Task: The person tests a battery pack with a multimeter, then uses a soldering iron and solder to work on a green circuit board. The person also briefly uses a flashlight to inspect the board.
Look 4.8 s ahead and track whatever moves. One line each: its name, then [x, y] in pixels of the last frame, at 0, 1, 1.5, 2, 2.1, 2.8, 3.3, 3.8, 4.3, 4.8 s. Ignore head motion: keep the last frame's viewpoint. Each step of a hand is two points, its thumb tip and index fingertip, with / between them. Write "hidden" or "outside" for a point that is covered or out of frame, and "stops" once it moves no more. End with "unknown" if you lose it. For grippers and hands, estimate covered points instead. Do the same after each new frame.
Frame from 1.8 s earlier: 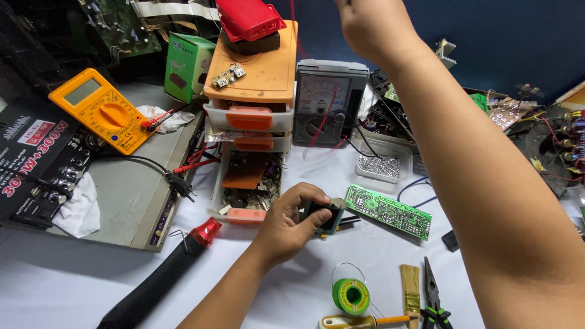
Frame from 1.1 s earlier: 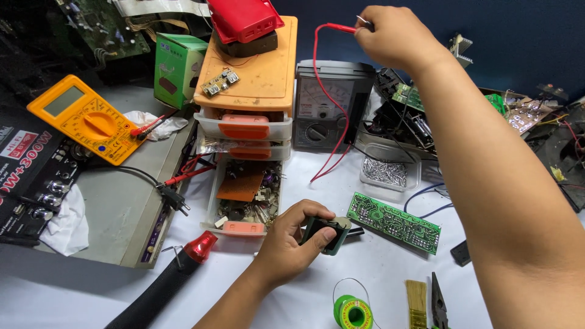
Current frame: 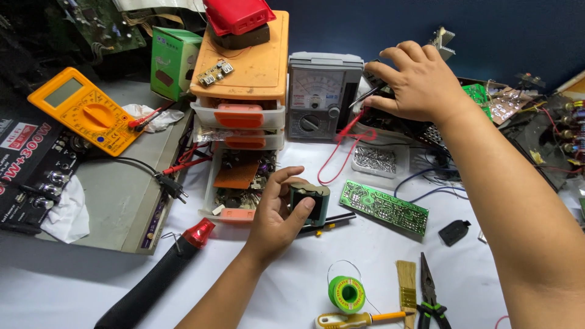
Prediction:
teal three-cell battery pack: [309, 205] [347, 239] [367, 248] [368, 241] [368, 240] [367, 243] [368, 246] [366, 242] [368, 242] [367, 231]
red test probe of the gray analog multimeter: [353, 122] [337, 147] stops
left hand: [310, 202]/[302, 172] [352, 240]/[352, 225] [365, 243]/[376, 216] [378, 266]/[366, 205] [381, 275]/[368, 208] [370, 263]/[371, 211] [373, 267]/[381, 217] [376, 261]/[377, 218] [382, 261]/[379, 211] [363, 229]/[363, 204]
right hand: [367, 104]/[370, 68] [367, 249]/[362, 219] [376, 262]/[379, 252] [393, 262]/[384, 239] [387, 257]/[380, 238] [376, 266]/[373, 246] [372, 266]/[371, 243] [373, 261]/[372, 242] [373, 263]/[374, 243] [384, 248]/[380, 226]

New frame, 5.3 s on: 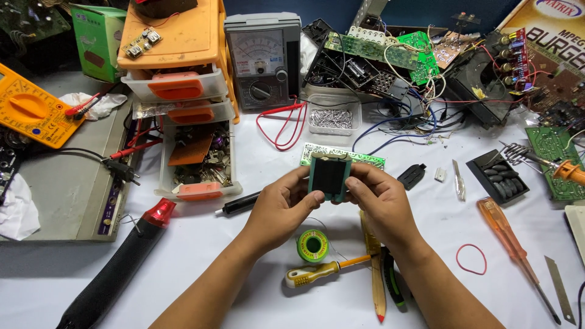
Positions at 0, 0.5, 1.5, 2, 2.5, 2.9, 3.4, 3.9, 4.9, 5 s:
teal three-cell battery pack: [329, 177] [322, 193] [321, 203] [323, 192] [327, 188] [328, 189] [329, 190] [330, 187] [328, 191] [328, 192]
left hand: [324, 195]/[322, 163] [320, 213]/[318, 163] [316, 219]/[324, 180] [324, 225]/[318, 168] [319, 211]/[314, 162] [318, 209]/[312, 157] [320, 202]/[311, 165] [321, 212]/[315, 167] [318, 198]/[322, 172] [321, 199]/[322, 173]
right hand: [348, 178]/[338, 165] [331, 199]/[327, 180] [332, 209]/[325, 189] [338, 192]/[330, 170] [345, 183]/[343, 172] [347, 182]/[342, 174] [349, 178]/[334, 179] [348, 187]/[340, 178] [336, 192]/[329, 175] [336, 194]/[327, 178]

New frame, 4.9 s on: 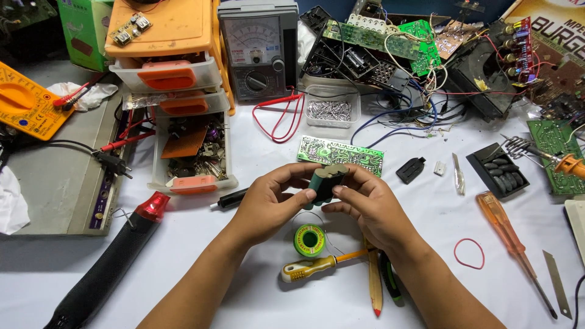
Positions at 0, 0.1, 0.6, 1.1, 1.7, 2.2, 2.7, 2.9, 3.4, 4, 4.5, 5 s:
teal three-cell battery pack: [325, 186] [325, 187] [320, 197] [319, 192] [324, 188] [326, 191] [317, 199] [318, 201] [318, 203] [318, 203] [319, 202] [322, 198]
left hand: [315, 193]/[319, 166] [319, 195]/[320, 167] [314, 192]/[314, 177] [303, 174]/[308, 169] [306, 191]/[318, 170] [317, 202]/[322, 170] [307, 194]/[314, 172] [306, 195]/[313, 176] [307, 202]/[312, 181] [307, 201]/[312, 182] [308, 199]/[311, 180] [308, 207]/[311, 174]
right hand: [334, 187]/[327, 169] [334, 189]/[325, 172] [329, 195]/[315, 177] [329, 192]/[320, 170] [333, 200]/[338, 176] [346, 193]/[344, 167] [333, 215]/[338, 171] [331, 219]/[338, 165] [334, 222]/[342, 169] stops

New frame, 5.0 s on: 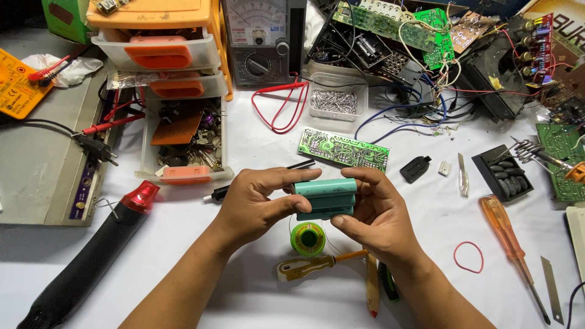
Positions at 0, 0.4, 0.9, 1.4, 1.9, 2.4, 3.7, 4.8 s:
teal three-cell battery pack: [325, 198] [326, 199] [322, 197] [322, 198] [329, 194] [324, 202] outside outside
left hand: [311, 208]/[315, 172] [311, 208]/[315, 174] [304, 187]/[317, 169] [310, 194]/[315, 179] [317, 198]/[322, 177] [321, 211]/[326, 190] [293, 187]/[307, 170] [290, 195]/[304, 190]
right hand: [336, 220]/[345, 170] [335, 220]/[344, 172] [332, 219]/[339, 169] [330, 218]/[346, 172] [341, 204]/[348, 172] [333, 213]/[338, 187] outside/[239, 13] outside

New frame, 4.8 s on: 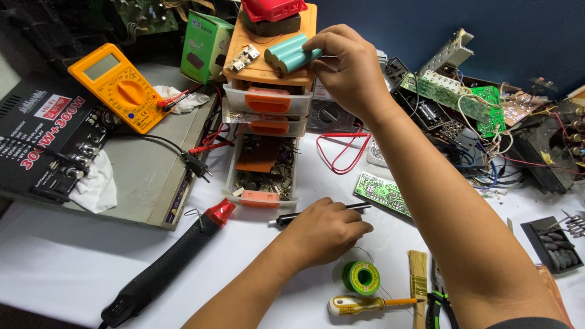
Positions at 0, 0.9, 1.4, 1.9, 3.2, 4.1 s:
black and yellow desoldering pump: [315, 214] [315, 214] [315, 214] [358, 217] [424, 97] [437, 103]
left hand: [350, 231]/[364, 229] [351, 230]/[371, 221] [357, 208]/[365, 209] [340, 224]/[354, 210] [428, 93]/[418, 106] [419, 94]/[423, 115]
right hand: [314, 64]/[305, 49] [299, 56]/[311, 31] [409, 196]/[407, 174] [491, 286]/[497, 262] [474, 281]/[480, 264] [475, 284]/[480, 268]

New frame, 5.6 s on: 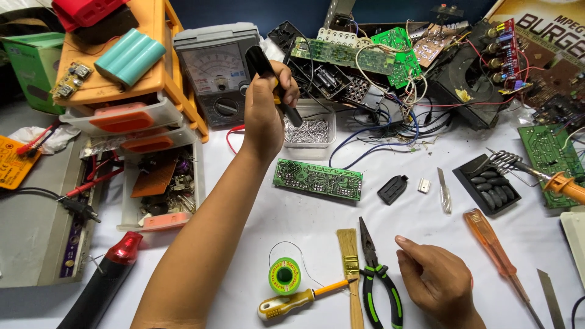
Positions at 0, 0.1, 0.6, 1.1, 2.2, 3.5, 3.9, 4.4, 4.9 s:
black and yellow desoldering pump: [274, 86] [273, 88] [274, 81] [272, 78] [232, 296] [213, 287] stops
orange soldering iron: [560, 184] [560, 184] [560, 184] [560, 184] [560, 184] outside [510, 151] [453, 165] [439, 173]
left hand: [272, 77]/[286, 88] [273, 78]/[288, 90] [301, 80]/[300, 54] [295, 82]/[291, 58] [233, 268]/[252, 272] [281, 204]/[294, 168] [282, 196]/[286, 160] [252, 209]/[278, 187] [297, 272]/[300, 281]
right hand: [404, 253]/[403, 241] [404, 253]/[403, 241] [405, 254]/[402, 241] [404, 254]/[401, 241] outside outside [529, 160]/[529, 143] [468, 163]/[463, 158] [454, 172]/[450, 168]

